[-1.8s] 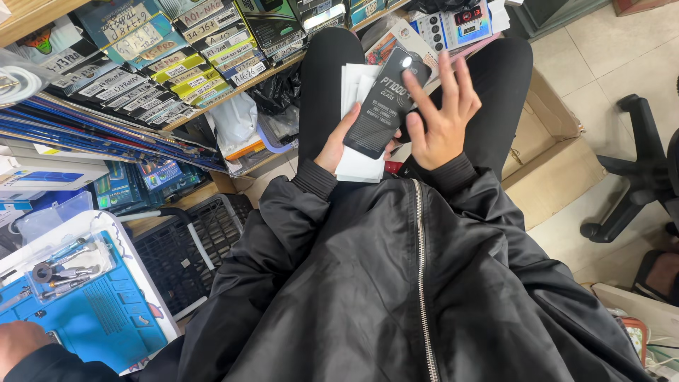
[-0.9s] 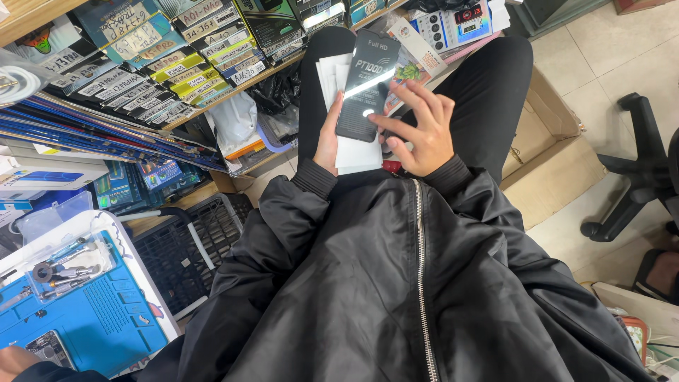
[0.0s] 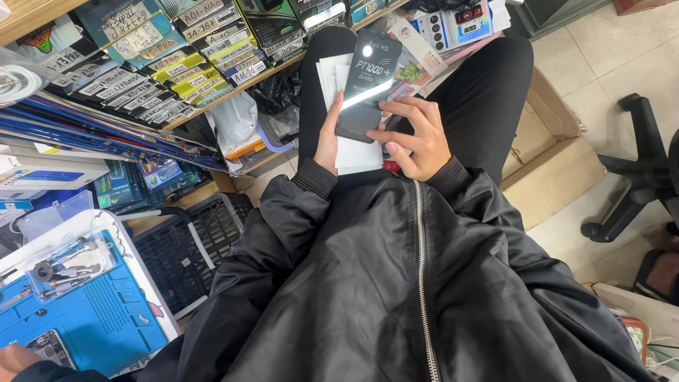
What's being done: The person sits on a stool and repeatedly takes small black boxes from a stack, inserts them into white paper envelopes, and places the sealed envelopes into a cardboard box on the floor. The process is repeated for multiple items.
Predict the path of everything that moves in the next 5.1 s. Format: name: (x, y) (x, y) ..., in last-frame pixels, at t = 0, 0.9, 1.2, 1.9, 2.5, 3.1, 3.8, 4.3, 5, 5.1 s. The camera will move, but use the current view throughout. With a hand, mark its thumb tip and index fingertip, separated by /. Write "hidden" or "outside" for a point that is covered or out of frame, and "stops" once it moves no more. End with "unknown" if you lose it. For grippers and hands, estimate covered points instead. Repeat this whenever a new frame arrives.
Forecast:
black screen protector: (368, 86) (384, 97) (393, 104) (463, 62) (458, 58) (428, 79) (401, 86) hidden hidden hidden
white paper envelope: (359, 154) (361, 159) (363, 163) (380, 135) (383, 137) (385, 137) (380, 138) (375, 134) (491, 56) (549, 53)
stack of white paper envelopes: (333, 87) (350, 92) (357, 95) (354, 101) (358, 102) (360, 102) (354, 99) (345, 91) (397, 53) (405, 50)
left hand: (343, 96)/(369, 102) (356, 100)/(394, 115) (364, 106)/(401, 118) (382, 126)/(378, 106) (385, 128)/(380, 102) (386, 127)/(384, 102) (383, 123)/(380, 98) (389, 117)/(372, 94) (436, 64)/(427, 50) (439, 61)/(429, 51)
right hand: (388, 144)/(370, 136) (425, 98)/(415, 83) (417, 96)/(419, 98) (493, 68)/(490, 72) (487, 70)/(494, 72) (455, 76)/(461, 61) (414, 100)/(419, 71) (398, 116)/(400, 90) (504, 66)/(512, 59) (561, 63)/(565, 58)

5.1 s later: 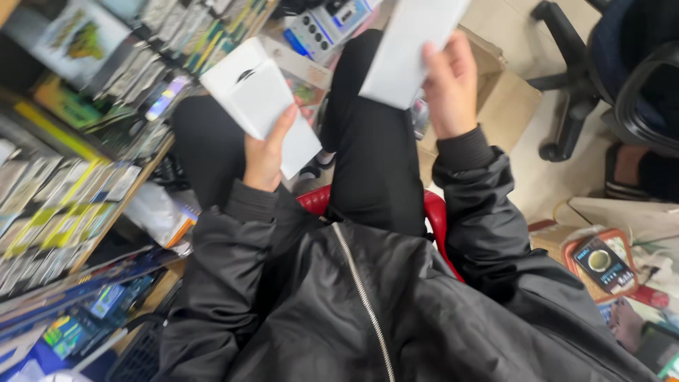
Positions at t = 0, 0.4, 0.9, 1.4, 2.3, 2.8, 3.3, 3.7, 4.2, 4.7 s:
white paper envelope: (414, 40) (455, 90) (432, 127) (421, 117) hidden hidden hidden hidden hidden hidden
white paper envelope: (269, 117) (281, 114) (298, 111) (297, 112) (295, 164) (271, 182) (273, 185) (275, 180) (258, 178) (261, 193)
stack of white paper envelopes: (261, 106) (271, 102) (290, 101) (288, 103) (288, 156) (264, 174) (267, 178) (269, 173) (250, 172) (250, 186)
flat package with colorful illustration: (300, 85) (300, 85) (300, 85) (300, 85) (300, 85) (282, 89) (286, 67) (279, 65) (261, 62) (260, 63)
left hand: (302, 104)/(289, 93) (290, 101)/(295, 89) (307, 99)/(315, 98) (305, 103)/(312, 100) (296, 149)/(313, 144) (269, 170)/(290, 154) (269, 173)/(293, 159) (272, 168)/(296, 153) (246, 163)/(273, 147) (246, 173)/(272, 162)
right hand: (429, 47)/(432, 38) (462, 100)/(461, 92) (436, 129)/(439, 126) (416, 129)/(432, 121) (457, 42)/(461, 35) (291, 123)/(313, 113) (301, 81)/(315, 77) (292, 79)/(307, 86) (268, 85)/(291, 91) (312, 86)/(322, 86)

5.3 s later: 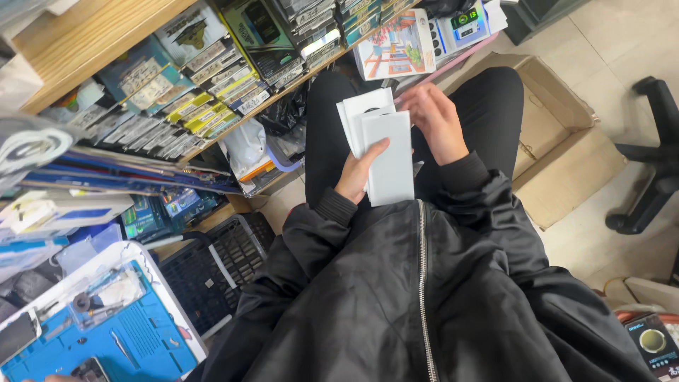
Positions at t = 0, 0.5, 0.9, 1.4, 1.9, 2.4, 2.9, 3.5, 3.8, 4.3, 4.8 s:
black screen protector: hidden hidden hidden hidden (411, 113) (415, 111) (461, 96) (392, 134) (389, 137) (371, 122) (380, 126)
white paper envelope: (387, 159) (381, 155) (382, 157) (385, 162) (388, 162) (389, 162) (383, 157) (374, 184) (372, 185) (365, 177) (370, 181)
stack of white paper envelopes: (366, 125) (357, 120) (368, 121) (377, 123) (374, 124) (376, 123) (363, 116) (364, 119) (363, 118) (340, 117) (349, 116)
left hand: (399, 137)/(388, 129) (370, 129)/(395, 134) (376, 131)/(400, 138) (384, 137)/(408, 147) (384, 133)/(410, 151) (386, 133)/(411, 149) (370, 129)/(405, 139) (371, 129)/(404, 137) (371, 129)/(400, 137) (350, 121)/(375, 122) (355, 124)/(378, 125)
right hand: (420, 90)/(402, 95) (397, 116)/(401, 113) (410, 109)/(403, 120) (405, 126)/(404, 123) (422, 106)/(420, 102) (432, 99)/(434, 97) (504, 73)/(498, 73) (426, 99)/(424, 90) (396, 124)/(401, 87) (367, 178)/(354, 151) (384, 164)/(375, 129)

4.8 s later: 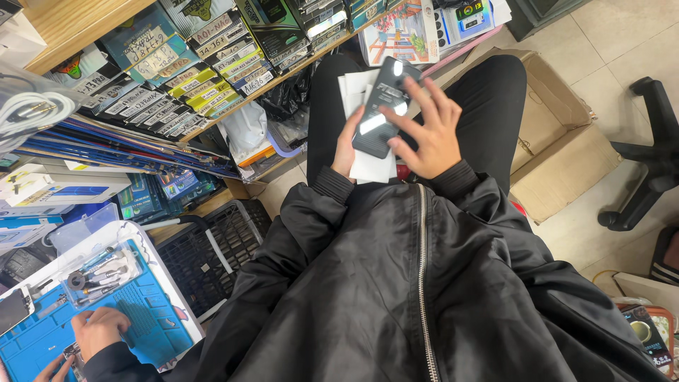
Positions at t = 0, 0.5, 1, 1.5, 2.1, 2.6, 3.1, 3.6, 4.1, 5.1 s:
black screen protector: (385, 107) (380, 104) (377, 102) (387, 108) (359, 96) (395, 118) (394, 115) (383, 108) (369, 99) (396, 122)
stack of white paper envelopes: (353, 98) (347, 96) (343, 93) (354, 96) (327, 95) (372, 103) (371, 101) (354, 98) (338, 93) (373, 100)
left hand: (360, 105)/(382, 108) (360, 101)/(382, 106) (354, 102)/(380, 107) (362, 106)/(400, 115) (338, 100)/(370, 101) (379, 114)/(402, 124) (377, 115)/(393, 107) (363, 105)/(379, 111) (353, 98)/(379, 102) (380, 112)/(404, 129)
right hand: (388, 144)/(380, 110) (386, 143)/(379, 114) (385, 137)/(383, 112) (414, 116)/(413, 81) (368, 162)/(358, 138) (396, 131)/(401, 87) (392, 132)/(393, 90) (377, 152)/(369, 115) (374, 159)/(357, 142) (425, 105)/(419, 77)

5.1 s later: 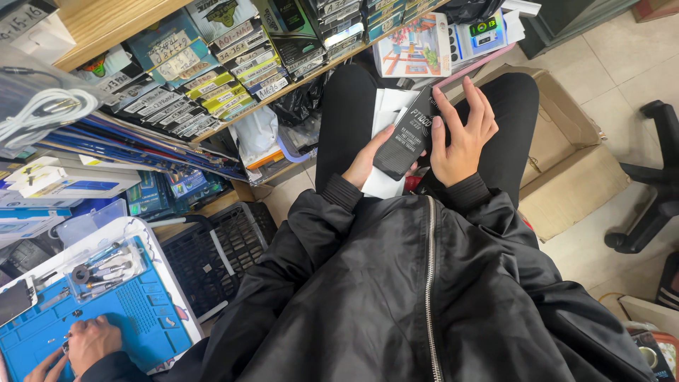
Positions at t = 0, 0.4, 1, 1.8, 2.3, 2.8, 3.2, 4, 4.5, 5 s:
black screen protector: (410, 134) (408, 129) (401, 123) (412, 126) (495, 85) (493, 78) (481, 82) (471, 87) (460, 99) (448, 104)
white paper envelope: (384, 179) (382, 178) (380, 179) (385, 181) (406, 154) stops
stack of white paper envelopes: (388, 111) (381, 109) (372, 107) (378, 112) (389, 119) stops
left hand: (394, 123)/(417, 141) (387, 122)/(414, 137) (379, 118)/(414, 129) (385, 124)/(416, 138) (410, 147)/(407, 132) (411, 148)/(406, 128) stops
right hand: (439, 118)/(435, 91) (429, 125)/(426, 97) (427, 129)/(426, 99) (438, 117)/(435, 122) (525, 91)/(518, 103) (523, 92)/(514, 100) (512, 93)/(505, 100) (502, 94)/(498, 103) (488, 99)/(484, 102) (469, 104)/(483, 77)

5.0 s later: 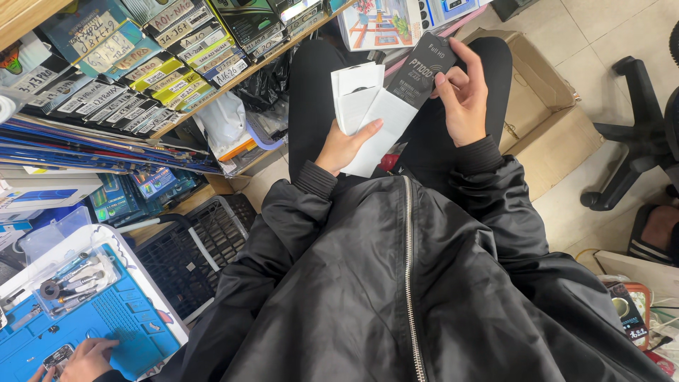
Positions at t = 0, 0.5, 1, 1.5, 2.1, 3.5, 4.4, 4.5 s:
white paper envelope: (379, 134) (374, 132) (368, 128) (378, 121) (583, 53) hidden hidden hidden
stack of white paper envelopes: (354, 98) (345, 94) (332, 90) (338, 90) (352, 109) (372, 116) (373, 130) (371, 131)
left hand: (380, 123)/(378, 103) (376, 118)/(370, 94) (375, 111)/(362, 96) (382, 118)/(362, 94) (377, 114)/(372, 101) (388, 110)/(393, 108) (398, 131)/(403, 125) (399, 136)/(400, 125)
right hand: (439, 75)/(452, 44) (418, 90)/(429, 58) (385, 125)/(388, 83) (396, 110)/(398, 86) (608, 51)/(625, 37) (527, 116)/(534, 106) (391, 104)/(388, 99) (391, 109)/(388, 107)

